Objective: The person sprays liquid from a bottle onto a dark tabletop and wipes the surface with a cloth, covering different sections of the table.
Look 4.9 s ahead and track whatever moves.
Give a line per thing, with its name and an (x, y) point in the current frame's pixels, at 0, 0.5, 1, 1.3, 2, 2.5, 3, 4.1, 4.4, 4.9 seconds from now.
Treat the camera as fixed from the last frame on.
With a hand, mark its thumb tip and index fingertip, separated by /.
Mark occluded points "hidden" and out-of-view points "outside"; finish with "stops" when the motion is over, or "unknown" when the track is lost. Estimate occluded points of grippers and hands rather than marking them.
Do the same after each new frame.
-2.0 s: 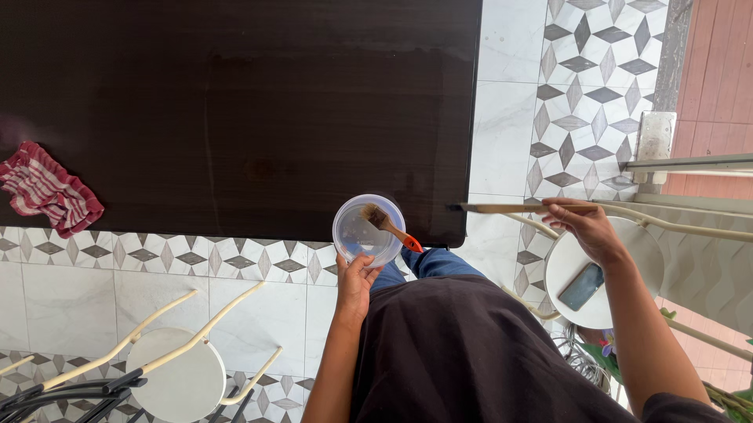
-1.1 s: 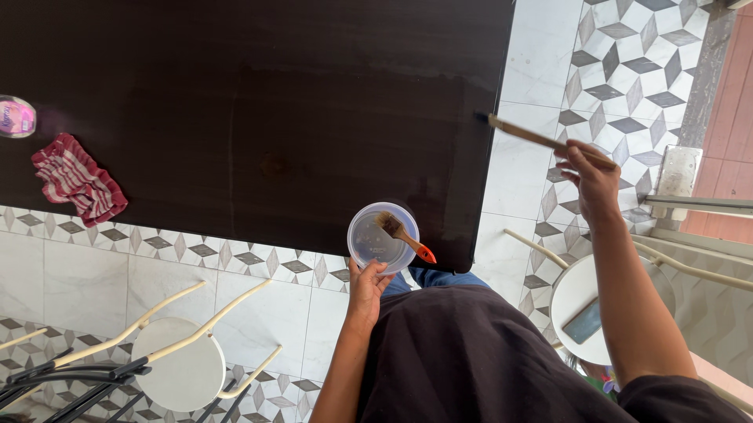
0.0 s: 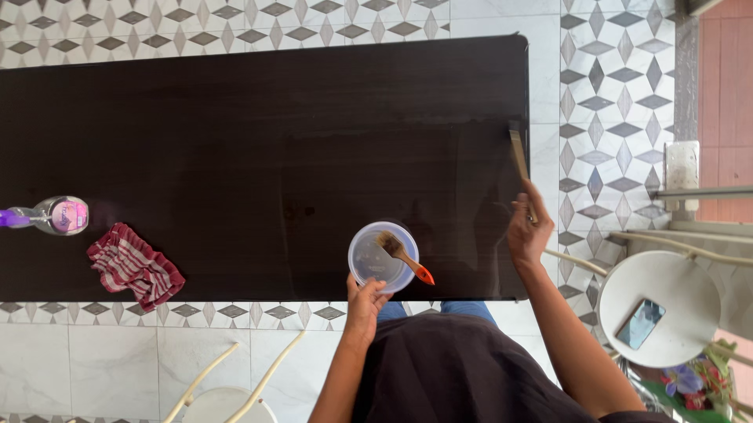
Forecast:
translucent plastic cup: (384, 256) (333, 250) (330, 249) (324, 251) (312, 264) (276, 264) (155, 218) (93, 169) stops
long wooden paintbrush: (522, 170) (427, 212) (354, 279) (326, 273) (335, 284) (290, 293) (163, 243) (87, 197) stops
small orange-handled paintbrush: (407, 258) (354, 257) (348, 257) (341, 256) (331, 264) (287, 269) (162, 220) (98, 180) stops
red checked cloth: (135, 267) (135, 267) (135, 267) (135, 267) (135, 267) (135, 267) (135, 267) (138, 252) (122, 275) (133, 277)
left hand: (381, 282)/(361, 265) (331, 273)/(322, 253) (330, 270)/(317, 250) (325, 273)/(320, 252) (324, 284)/(316, 266) (297, 281)/(295, 261) (172, 243)/(189, 238) (150, 257)/(152, 254) (139, 283)/(141, 273) (37, 273)/(22, 275)
right hand: (522, 195)/(525, 181) (448, 240)/(450, 220) (404, 288)/(394, 273) (361, 300)/(362, 272) (399, 276)/(399, 263) (329, 259)/(333, 253) (225, 210)/(231, 210) (209, 227)/(221, 222) (201, 235)/(227, 236) (171, 230)/(145, 244)

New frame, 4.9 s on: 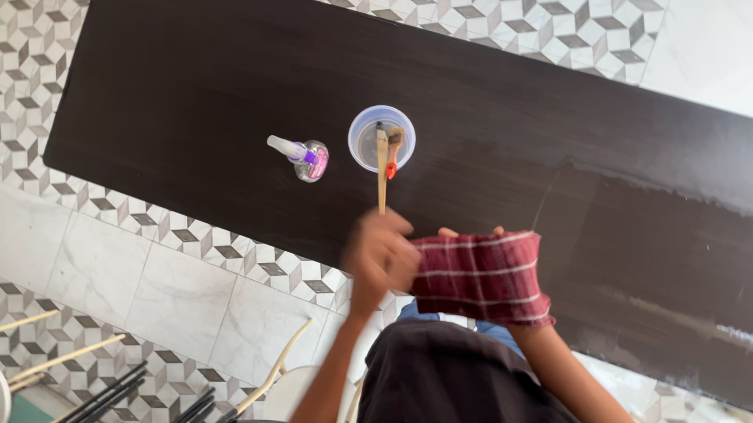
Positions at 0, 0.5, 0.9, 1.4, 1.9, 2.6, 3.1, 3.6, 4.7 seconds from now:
red checked cloth: (480, 277) (502, 294) (521, 302) (575, 339) (641, 346) (692, 342) (684, 304) (680, 304) (698, 293)
clear spray bottle with purple nozzle: (302, 157) (301, 162) (311, 231) (481, 270) (542, 257) (545, 274) (706, 341) (638, 317) (694, 334)
left hand: (413, 247)/(406, 247) (298, 167)/(289, 145) (299, 236)/(273, 229) (489, 285)/(478, 266) (538, 261)/(525, 256) (579, 279)/(585, 249) (752, 350)/outside (685, 322)/(686, 296) (752, 353)/outside
right hand: (500, 234)/(448, 236) (528, 258)/(495, 248) (556, 275)/(521, 261) (616, 318)/(587, 295) (675, 326)/(647, 303) (717, 324)/(692, 305) (698, 288)/(682, 276) (688, 282)/(678, 278) (719, 273)/(700, 271)

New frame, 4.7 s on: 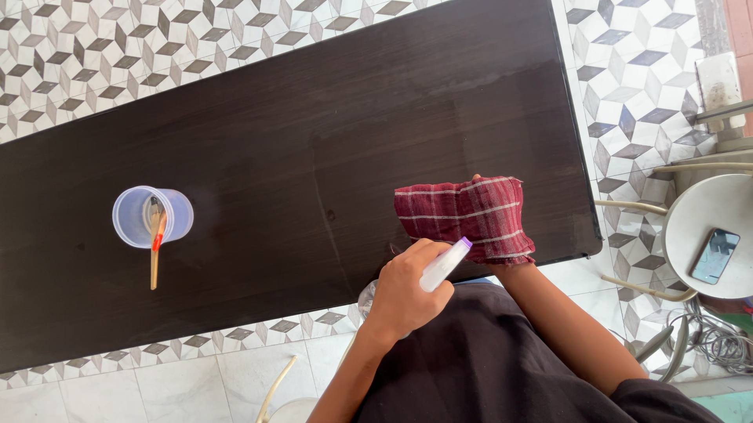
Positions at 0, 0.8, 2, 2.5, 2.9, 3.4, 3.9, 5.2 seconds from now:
red checked cloth: (465, 217) (489, 225) (474, 226) (414, 238) (401, 241) (392, 252) (394, 253) (388, 256)
clear spray bottle with purple nozzle: (412, 282) (294, 257) (218, 279) (218, 279) (218, 279) (218, 279) (216, 277) (178, 281)
left hand: (444, 281)/(452, 250) (301, 246)/(283, 232) (276, 293)/(246, 294) (312, 318)/(293, 298) (357, 294)/(341, 267) (323, 268)/(311, 278) (246, 274)/(223, 278) (370, 257)/(352, 256)
right hand: (489, 184)/(477, 189) (502, 201)/(494, 193) (469, 199)/(461, 196) (395, 245)/(430, 213) (386, 254)/(409, 220) (426, 262)/(421, 233) (422, 265)/(421, 235) (429, 279)/(409, 253)

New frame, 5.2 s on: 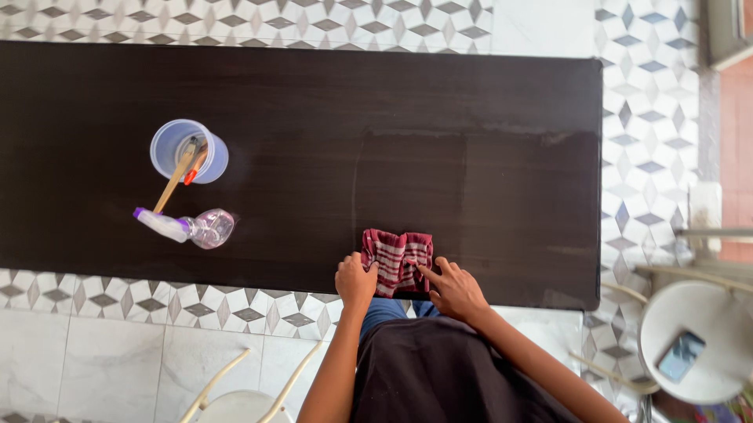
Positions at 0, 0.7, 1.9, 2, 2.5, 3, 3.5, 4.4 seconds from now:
red checked cloth: (397, 262) (374, 253) (325, 164) (355, 142) (300, 212) (375, 188) (304, 164) (329, 170)
left hand: (376, 260)/(359, 254) (426, 253)/(372, 249) (364, 179)/(344, 158) (392, 166)/(375, 140) (336, 213)/(310, 198) (407, 216)/(392, 185) (349, 171)/(321, 154) (371, 189)/(349, 163)
right hand: (432, 292)/(420, 263) (477, 255)/(473, 247) (456, 247)/(460, 213) (455, 244)/(459, 209) (454, 240)/(453, 207) (455, 236)/(455, 206) (450, 241)/(452, 208) (453, 243)/(451, 209)

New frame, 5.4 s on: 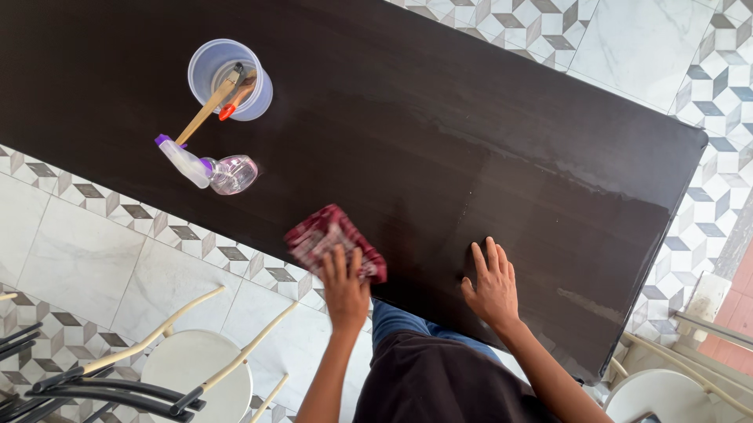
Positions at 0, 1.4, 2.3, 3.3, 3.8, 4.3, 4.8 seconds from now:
red checked cloth: (335, 246) (422, 145) (455, 192) (411, 256) (409, 220) (338, 242) (380, 232)
left hand: (367, 274)/(356, 246) (450, 167)/(440, 132) (475, 221)/(475, 185) (435, 283)/(428, 248) (440, 235)/(424, 204) (369, 254)/(347, 230) (402, 259)/(397, 225)
right hand: (466, 280)/(476, 245) (473, 282)/(486, 245) (476, 284)/(489, 247) (472, 289)/(484, 251) (473, 294)/(475, 254) (465, 289)/(480, 250) (453, 292)/(472, 252)

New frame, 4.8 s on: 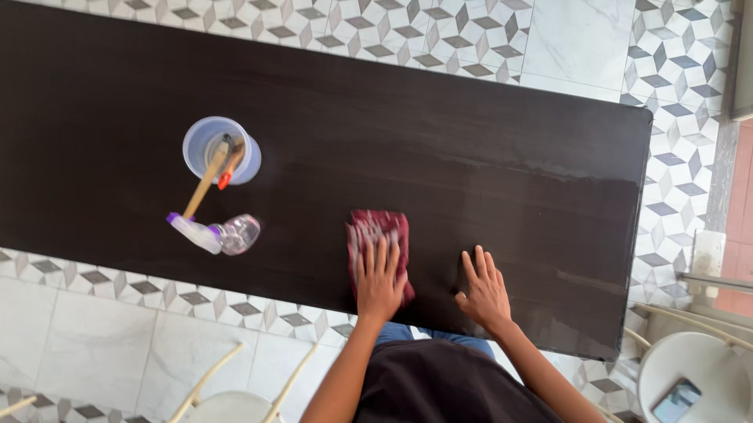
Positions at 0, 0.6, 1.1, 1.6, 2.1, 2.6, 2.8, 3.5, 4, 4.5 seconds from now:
red checked cloth: (379, 255) (324, 204) (348, 246) (377, 196) (333, 185) (384, 230) (343, 205) (388, 233) (391, 181) (352, 199)
left hand: (404, 276)/(393, 245) (355, 215)/(334, 192) (373, 265)/(360, 236) (404, 216)/(392, 185) (364, 197)/(343, 174) (407, 249)/(398, 218) (370, 219)/(352, 194) (409, 255)/(403, 223) (417, 202)/(405, 170) (379, 219)/(368, 190)
right hand: (460, 296)/(467, 254) (442, 301)/(464, 252) (442, 297)/(464, 250) (442, 297)/(465, 250) (441, 297)/(463, 250) (443, 292)/(463, 248) stops

